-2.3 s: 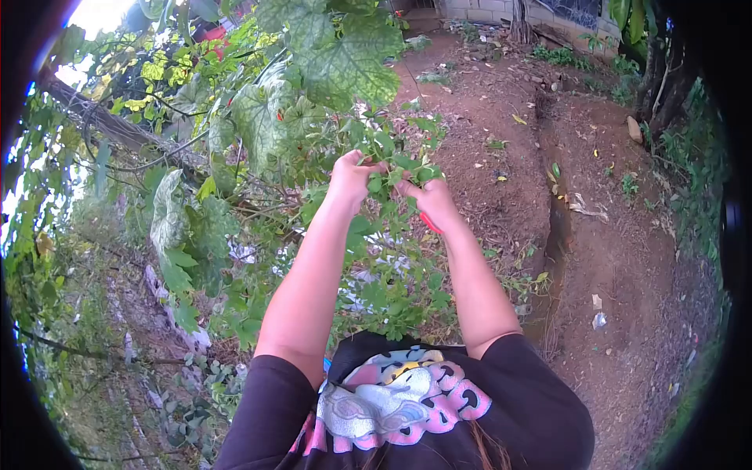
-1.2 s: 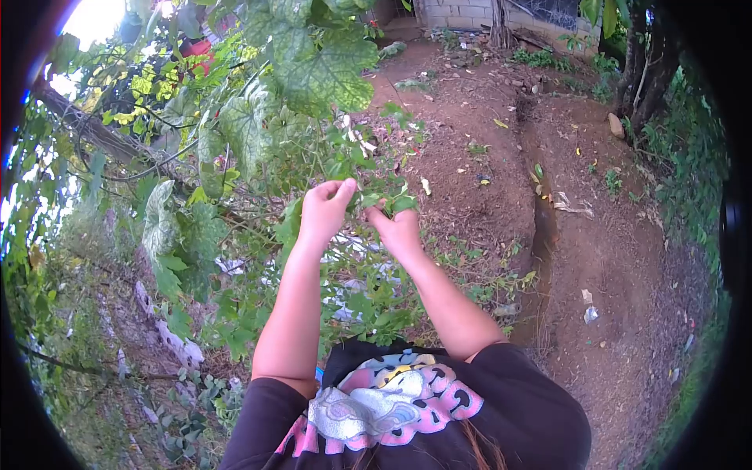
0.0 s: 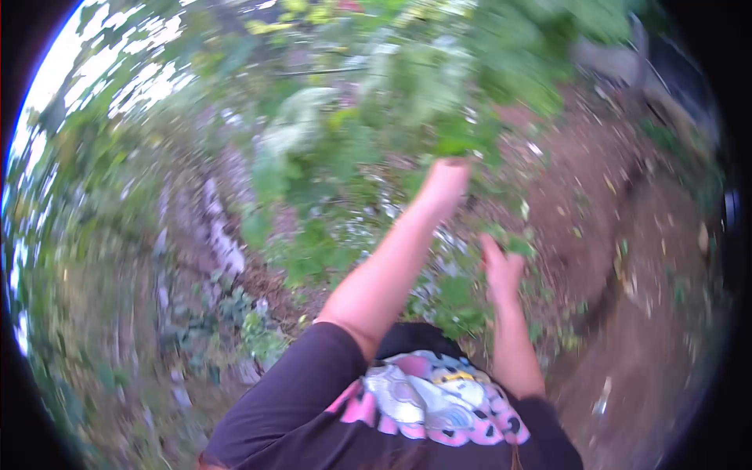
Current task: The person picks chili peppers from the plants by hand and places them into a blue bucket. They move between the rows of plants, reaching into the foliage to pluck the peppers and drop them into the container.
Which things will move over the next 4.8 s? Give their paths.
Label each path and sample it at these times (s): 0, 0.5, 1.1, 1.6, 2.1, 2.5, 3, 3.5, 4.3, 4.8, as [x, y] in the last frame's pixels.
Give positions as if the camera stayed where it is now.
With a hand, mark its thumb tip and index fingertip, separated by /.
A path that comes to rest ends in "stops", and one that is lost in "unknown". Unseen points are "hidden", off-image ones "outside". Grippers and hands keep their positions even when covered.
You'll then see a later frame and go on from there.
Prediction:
handful of red chili peppers: [483, 264] [504, 292] [411, 317] [377, 315] [518, 272] hidden hidden hidden [531, 273] [482, 264]
left hand: [473, 166]/[478, 160] [497, 232]/[499, 211] [379, 276]/[376, 276] [324, 301]/[316, 280] [329, 295]/[325, 280] [355, 275]/[354, 270] [349, 284]/[349, 279] [350, 291]/[350, 286] [251, 357]/[250, 341] [182, 402]/[181, 397]
right hand: [487, 236]/[486, 244] [511, 258]/[505, 271] [388, 298]/[394, 309] [356, 316]/[356, 315] [509, 248]/[511, 251] [563, 179]/[561, 179] [534, 173]/[533, 172] [535, 172]/[534, 167] [533, 248]/[528, 248] [494, 228]/[479, 238]

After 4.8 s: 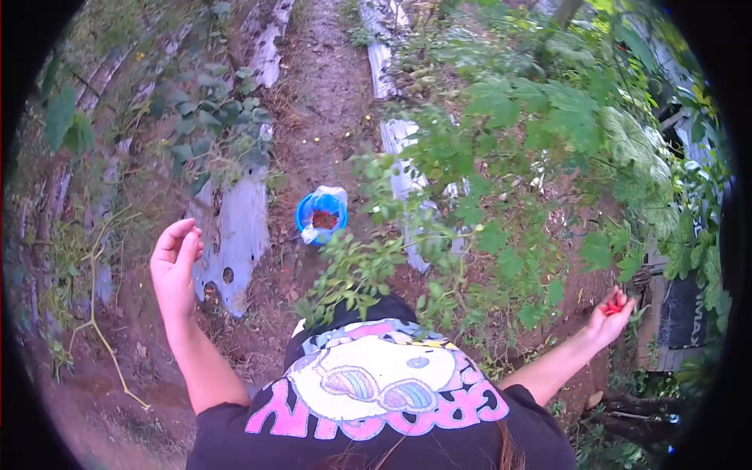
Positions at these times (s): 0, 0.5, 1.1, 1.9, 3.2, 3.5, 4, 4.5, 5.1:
handful of red chili peppers: [612, 307] [318, 140] [329, 184] hidden hidden hidden hidden hidden hidden
left hand: [192, 234]/[191, 221] [228, 275]/[228, 267] [234, 329]/[231, 324] [245, 314]/[241, 309] [250, 288]/[247, 275] [254, 285]/[249, 273] [300, 232]/[289, 225] [346, 144]/[345, 139] [269, 154]/[270, 150]
right hand: [634, 300]/[626, 297] [301, 115]/[299, 118] [323, 173]/[323, 174] [382, 238]/[383, 238] [453, 201]/[449, 196] [401, 193]/[402, 181] [413, 199]/[413, 190] [437, 195]/[439, 186] [355, 149]/[357, 145]

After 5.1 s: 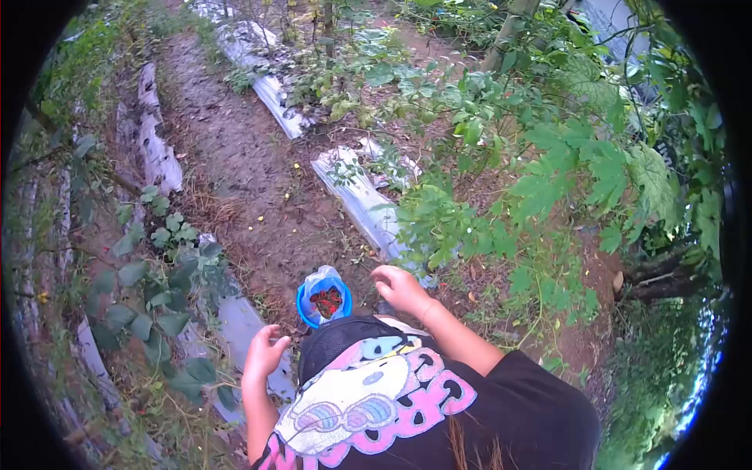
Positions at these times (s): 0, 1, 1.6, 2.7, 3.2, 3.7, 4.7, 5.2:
handful of red chili peppers: hidden hidden hidden hidden hidden hidden [482, 232] [593, 250]
left hand: [288, 340]/[278, 329] [298, 375]/[293, 374] [292, 351]/[287, 347] [292, 332]/[285, 329] unknown
right hand: [379, 285]/[375, 275] [425, 195]/[423, 192] [503, 161]/[505, 162] [499, 130]/[493, 130] [496, 109]/[493, 110] [496, 137]/[496, 138] [492, 222]/[488, 216] [605, 228]/[596, 229]

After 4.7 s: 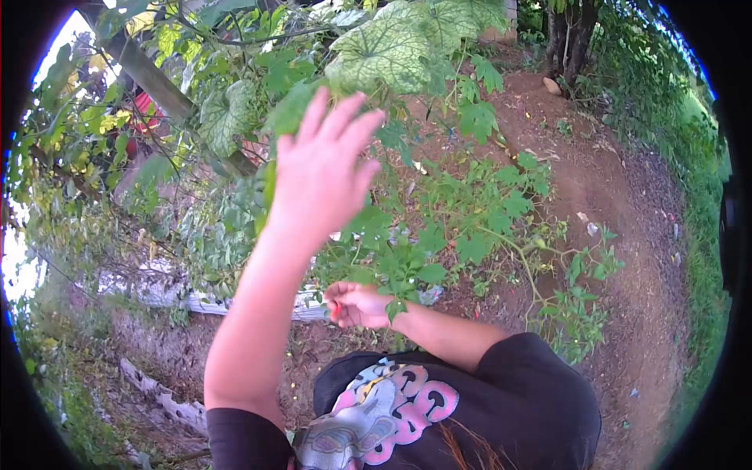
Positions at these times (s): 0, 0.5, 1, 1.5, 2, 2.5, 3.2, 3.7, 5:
blue bucket lined with a clear plastic bag: [362, 391] [362, 391] [362, 391] [362, 391] [362, 391] [362, 391] [362, 391] [362, 391] [385, 395]
handful of red chili peppers: [337, 311] [394, 242] [410, 149] [413, 152] [416, 155] [379, 185] [297, 378] [348, 387] hidden
left hand: [368, 165]/[372, 114] [327, 140]/[324, 125] [324, 112]/[326, 110] [358, 156]/[353, 154] [319, 165]/[306, 140] [264, 270]/[247, 246] [233, 450]/[224, 445] [299, 456]/[295, 453] [407, 409]/[410, 412]
right hand: [335, 295]/[327, 295] [377, 201]/[368, 222] [392, 118]/[385, 107] [370, 137]/[368, 134] [413, 124]/[402, 118] [365, 150]/[356, 149] [278, 366]/[278, 370] [332, 385]/[336, 384] [381, 397]/[381, 396]

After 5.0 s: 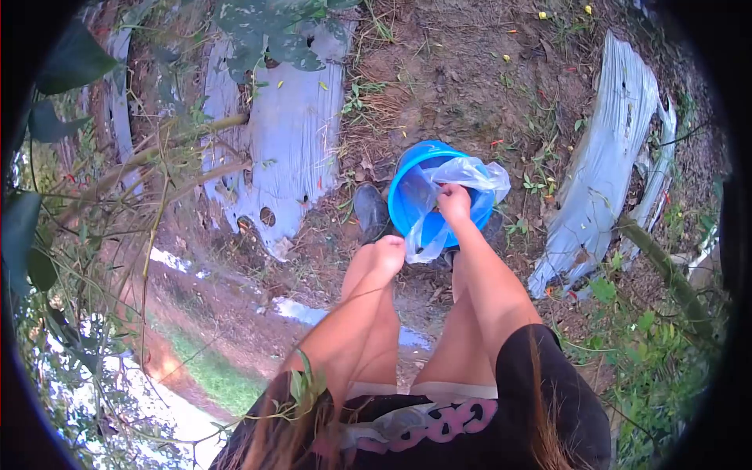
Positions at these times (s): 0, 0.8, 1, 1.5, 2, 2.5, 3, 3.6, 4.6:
blue bucket lined with a clear plastic bag: [439, 197] [439, 193] [434, 197] [476, 277] outside hidden hidden hidden hidden
left hand: [404, 246]/[396, 242] [407, 222]/[402, 226] [397, 221]/[391, 222] [369, 326]/[367, 324] outside outside unknown
right hand: [441, 196]/[440, 192] [482, 205]/[487, 201] [482, 211]/[485, 208] [593, 288]/[581, 284] unknown

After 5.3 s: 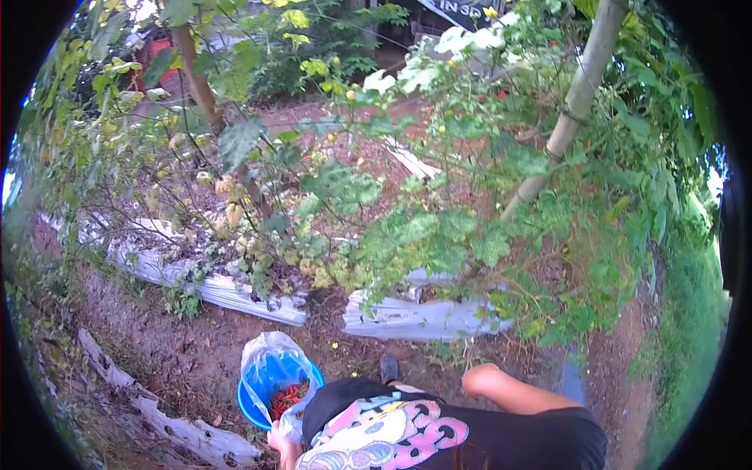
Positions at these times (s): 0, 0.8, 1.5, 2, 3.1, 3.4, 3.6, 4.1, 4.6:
blue bucket lined with a clear plastic bag: [280, 387] [288, 373] [264, 378] [269, 363] [273, 358] [274, 361] [274, 363] [274, 369] [290, 371]
small handful of red chili peppers: hidden hidden [423, 119] [415, 117] [393, 135] [387, 174] [380, 198] hidden hidden
left hand: [274, 421]/[276, 424] [287, 420]/[279, 411] [268, 415]/[261, 412] [263, 402]/[261, 407] [271, 395]/[270, 396] [272, 398]/[271, 399] [270, 398]/[270, 399] [263, 398]/[261, 400] [278, 401]/[277, 402]
right hand: [472, 396]/[474, 389] [434, 107]/[441, 110] [429, 110]/[425, 104] [418, 108]/[415, 100] [388, 124]/[383, 124] [386, 165]/[379, 158] [380, 192]/[370, 190] [288, 319]/[285, 317] [376, 304]/[375, 305]

